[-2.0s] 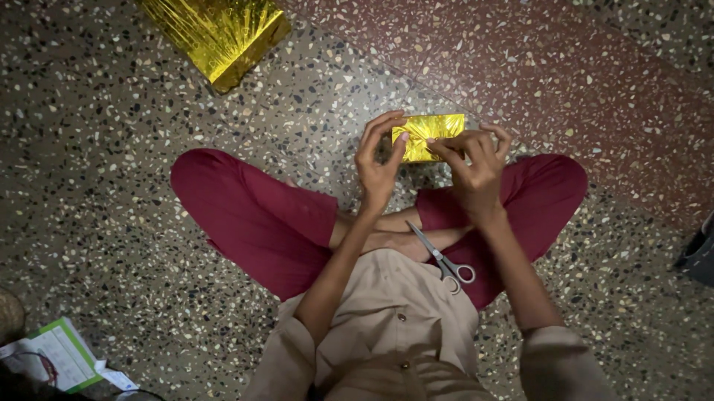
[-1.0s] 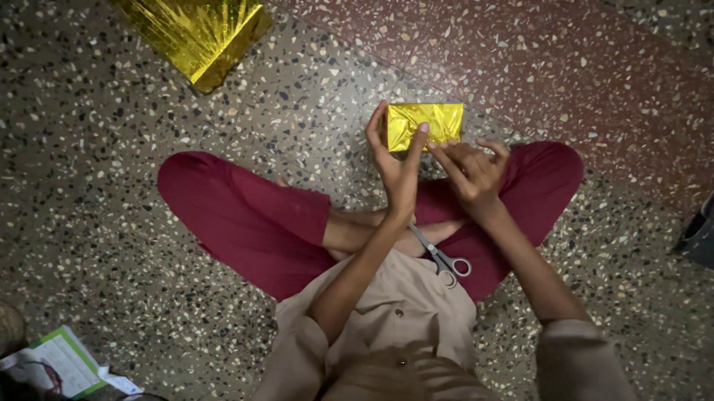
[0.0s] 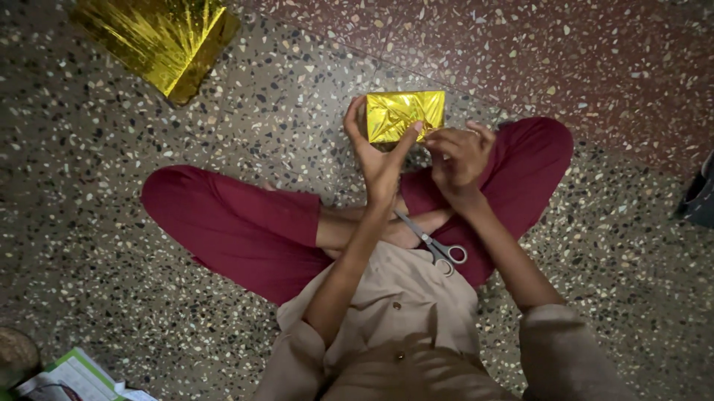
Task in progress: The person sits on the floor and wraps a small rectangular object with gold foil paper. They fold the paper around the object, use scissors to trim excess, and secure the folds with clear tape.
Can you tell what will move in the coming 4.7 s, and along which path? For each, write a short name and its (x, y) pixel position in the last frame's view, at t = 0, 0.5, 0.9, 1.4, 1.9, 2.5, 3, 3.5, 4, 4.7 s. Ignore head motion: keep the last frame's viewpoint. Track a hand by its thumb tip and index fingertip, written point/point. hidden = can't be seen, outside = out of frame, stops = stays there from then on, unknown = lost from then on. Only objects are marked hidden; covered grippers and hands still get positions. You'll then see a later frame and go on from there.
small gold foil-wrapped box: (405, 117) (409, 112) (410, 114) (409, 118) (413, 120) (413, 113) (413, 114) (420, 114) (419, 119) (424, 111)
left hand: (418, 125)/(364, 96) (418, 124)/(370, 92) (415, 124)/(371, 93) (416, 125)/(372, 95) (421, 132)/(374, 95) (422, 126)/(374, 91) (422, 124)/(376, 88) (428, 128)/(412, 120) (427, 139)/(428, 128) (415, 143)/(438, 124)
right hand: (434, 139)/(434, 141) (431, 148)/(450, 122) (431, 131)/(441, 123) (453, 126)/(460, 126) (430, 119)/(437, 84) (427, 135)/(440, 76) (437, 143)/(440, 86) (500, 137)/(495, 113) (458, 148)/(453, 132) (441, 155)/(445, 144)

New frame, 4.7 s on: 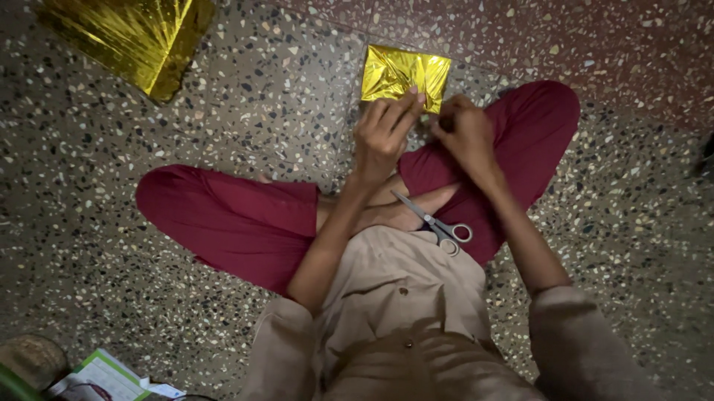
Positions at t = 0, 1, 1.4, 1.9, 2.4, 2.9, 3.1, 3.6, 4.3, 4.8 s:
clear tape roll with green core: (430, 126) (468, 134) (473, 134) (497, 221) hidden hidden hidden hidden hidden (494, 88)
left hand: (400, 114)/(421, 91) (405, 113)/(420, 94) (408, 110)/(420, 95) (411, 112)/(420, 96) (413, 112)/(420, 97) (414, 112)/(419, 98) (414, 112)/(419, 98) (414, 110)/(420, 96) (412, 115)/(430, 98) (405, 119)/(430, 98)
right hand: (432, 126)/(436, 114) (455, 161)/(503, 126) (460, 160)/(501, 120) (490, 242)/(550, 211) (544, 353)/(632, 369) (555, 349)/(629, 363) (553, 346)/(622, 359) (544, 328)/(597, 333) (580, 327)/(621, 330) (506, 108)/(521, 92)

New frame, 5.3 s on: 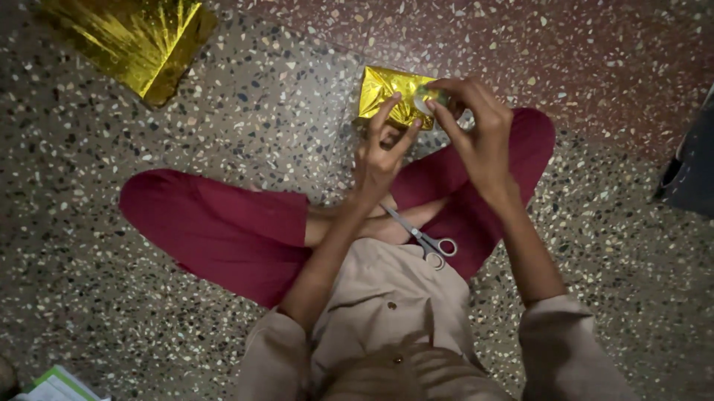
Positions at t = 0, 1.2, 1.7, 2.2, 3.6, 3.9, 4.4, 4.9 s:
clear tape roll with green core: (428, 99) (437, 113) (451, 123) (458, 131) (447, 140) (447, 138) (440, 134) (440, 134)
grey-handled scissors: (419, 235) (419, 235) (419, 235) (419, 235) (419, 235) (419, 235) (421, 236) (438, 247)
left hand: (395, 133)/(419, 118) (403, 132)/(416, 127) (400, 130)/(417, 116) (398, 130)/(418, 115) (408, 128)/(428, 116) (390, 139)/(424, 121) (406, 157)/(398, 139) (418, 166)/(414, 147)
right hand: (432, 104)/(436, 85) (433, 118)/(431, 103) (445, 136)/(461, 102) (453, 154)/(444, 124) (444, 156)/(439, 131) (444, 156)/(445, 132) (437, 242)/(442, 236) (468, 272)/(465, 254)

